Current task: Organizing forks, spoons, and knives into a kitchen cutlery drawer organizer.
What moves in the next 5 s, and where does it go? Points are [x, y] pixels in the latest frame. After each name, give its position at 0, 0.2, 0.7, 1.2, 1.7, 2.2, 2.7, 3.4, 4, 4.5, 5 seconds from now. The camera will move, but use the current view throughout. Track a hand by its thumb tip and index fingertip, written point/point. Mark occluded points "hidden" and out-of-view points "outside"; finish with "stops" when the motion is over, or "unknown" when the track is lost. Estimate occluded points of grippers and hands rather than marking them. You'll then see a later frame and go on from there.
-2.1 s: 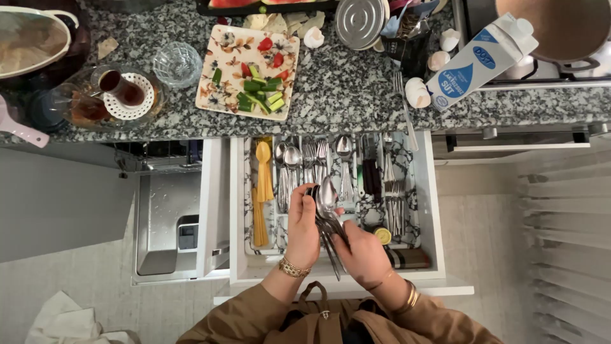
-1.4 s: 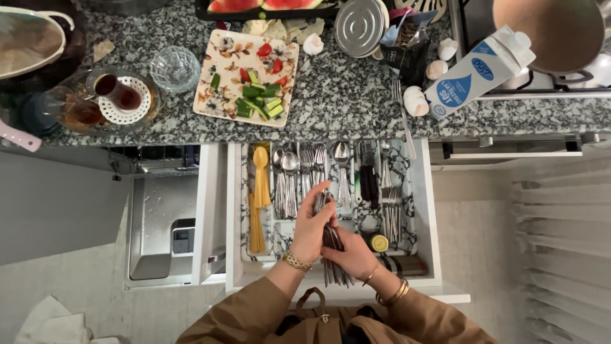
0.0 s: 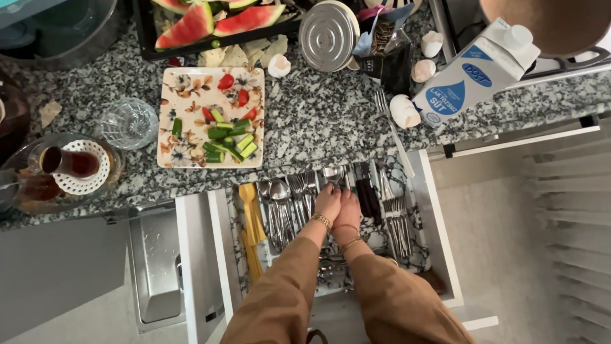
left hand: [338, 187]/[335, 185] [336, 187]/[338, 193] [334, 189]/[332, 183] [332, 191]/[325, 176] [334, 194]/[323, 178] [334, 193]/[330, 178] [334, 195]/[330, 181] [330, 191]/[329, 184] [333, 197]/[327, 184] [331, 195]/[329, 194] [325, 193]/[326, 171]
right hand: [335, 201]/[337, 193] [335, 198]/[340, 190] [334, 200]/[338, 190] [339, 203]/[337, 188] [332, 207]/[342, 182] [328, 208]/[343, 179] [330, 203]/[340, 179] [340, 196]/[344, 190] [339, 199]/[345, 194] [337, 194]/[342, 183] [337, 201]/[337, 180]

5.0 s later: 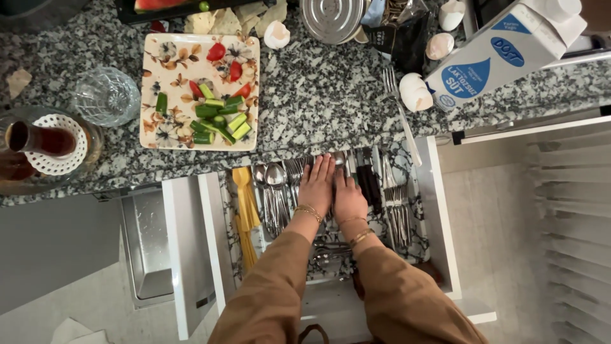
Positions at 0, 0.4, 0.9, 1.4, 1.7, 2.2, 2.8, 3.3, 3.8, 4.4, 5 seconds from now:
bunch of metal spoons: [338, 168] [337, 178] [317, 205] stops
flat white roll of plastic bags: hidden hidden hidden hidden hidden hidden [299, 292] [296, 298] [295, 292] [294, 285] [304, 275]
left hand: [329, 180]/[331, 158] [324, 189]/[326, 161] [284, 250]/[287, 246] [305, 259]/[304, 252] [298, 270]/[297, 270] [279, 288]/[275, 284] [284, 303]/[269, 291] [266, 316]/[266, 306] [275, 289]/[277, 288] [282, 279]/[271, 273] [280, 280]/[271, 272]
right hand: [340, 190]/[341, 168] [339, 189]/[345, 168] [337, 243]/[338, 239] [328, 262]/[327, 256] [331, 291]/[332, 288] [330, 283]/[331, 281] [317, 295]/[316, 290] [326, 240]/[325, 244] [306, 309]/[300, 281] [293, 313]/[299, 271] [334, 276]/[322, 260]

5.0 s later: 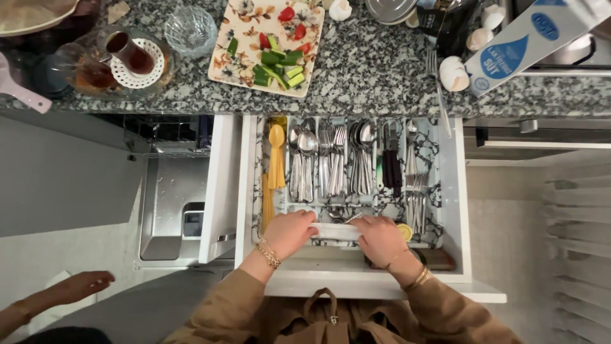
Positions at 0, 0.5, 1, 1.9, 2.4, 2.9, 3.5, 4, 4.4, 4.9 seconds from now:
flat white roll of plastic bags: [336, 231] [333, 219] [327, 215] [328, 207] [422, 189] [384, 229] [391, 223] [354, 218] [344, 197] [343, 198]
left hand: [316, 232]/[307, 226] [308, 216]/[309, 211] [300, 209]/[303, 208] [293, 199]/[296, 194] [361, 240]/[362, 233] [356, 282]/[356, 265] [350, 293]/[368, 261] [361, 204]/[365, 196] [328, 169]/[338, 168] [322, 168]/[338, 167]
right hand: [363, 235]/[353, 221] [365, 229]/[359, 212] [356, 224]/[351, 202] [373, 213]/[365, 198] [426, 212]/[424, 206] [382, 239]/[387, 217] [386, 230]/[402, 218] [366, 241]/[361, 222] [389, 230]/[375, 227] [378, 227]/[366, 222]

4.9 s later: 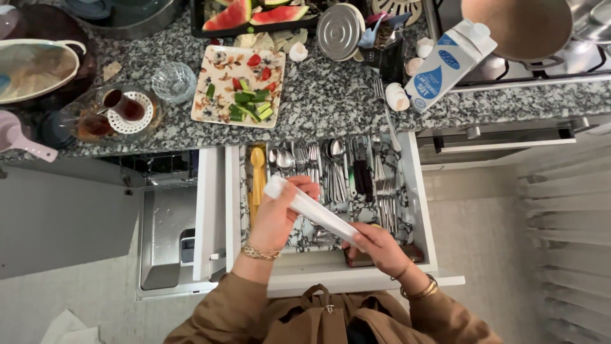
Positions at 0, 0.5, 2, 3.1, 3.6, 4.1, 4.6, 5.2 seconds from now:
flat white roll of plastic bags: [315, 211] [325, 224] [322, 236] [331, 229] [321, 241] [331, 205] [300, 226] [322, 226]
left hand: [289, 184]/[305, 182] [295, 215]/[289, 197] [283, 238]/[276, 238] [275, 256]/[267, 233] [292, 248]/[286, 247] [303, 235]/[279, 207] [284, 213]/[293, 209] [310, 241]/[310, 211]
right hand: [353, 237]/[343, 234] [369, 231]/[362, 223] [374, 240]/[362, 228] [385, 232]/[375, 224] [368, 241]/[352, 233] [365, 233]/[356, 232] [346, 245]/[337, 242] [352, 231]/[338, 221]

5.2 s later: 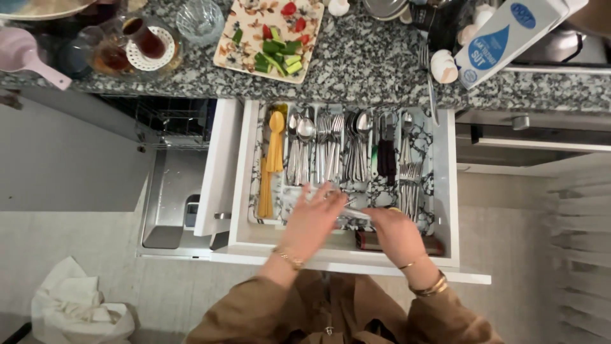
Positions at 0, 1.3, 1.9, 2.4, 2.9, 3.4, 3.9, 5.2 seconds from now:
flat white roll of plastic bags: [349, 211] [445, 226] [554, 279] [591, 306] [582, 302] [504, 284] [481, 211] [448, 196]
white cutlery drawer: [346, 183] [366, 190] [387, 214] [421, 237] stops
white flap door with metal handle: hidden [535, 209] [535, 209] [535, 209] [535, 209] [535, 209] [535, 209] [497, 177]
left hand: [336, 224]/[341, 194] [319, 272]/[315, 252] [321, 288]/[319, 252] outside/[547, 330] outside [519, 304]/[507, 298] [473, 223]/[467, 219] [440, 193]/[444, 189]
right hand: [379, 222]/[367, 209] [466, 255]/[469, 242] [574, 318]/[577, 307] outside outside/[570, 343] [566, 282]/[556, 271] [486, 202]/[491, 185] [468, 187]/[463, 174]

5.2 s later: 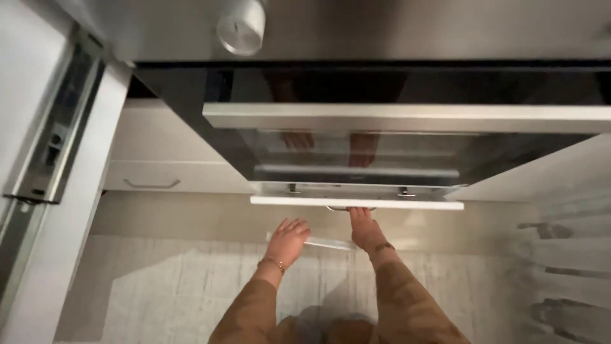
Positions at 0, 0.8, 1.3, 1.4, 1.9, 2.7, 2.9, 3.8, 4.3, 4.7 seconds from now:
flat white roll of plastic bags: [313, 241] [289, 206] [289, 196] [292, 197] [303, 194] hidden hidden hidden hidden hidden
white flap door with metal handle: [356, 202] [360, 211] [361, 212] [360, 212] [358, 211] [365, 216] [363, 217] [357, 203] [353, 182] [346, 186]
left hand: [300, 238]/[307, 232] [292, 201]/[290, 192] [290, 186]/[285, 183] [293, 189]/[290, 184] [307, 198]/[299, 194] [313, 219]/[311, 207] [313, 245]/[312, 219] [311, 246]/[307, 237] [305, 236]/[304, 226] [287, 237]/[283, 217]
right hand: [358, 227]/[350, 210] [349, 256]/[356, 238] [349, 258]/[358, 245] [349, 258]/[358, 248] [348, 258]/[357, 248] [357, 253]/[356, 243] [356, 254]/[352, 243] [345, 216]/[346, 212] [358, 199]/[346, 189] [378, 297]/[369, 264]

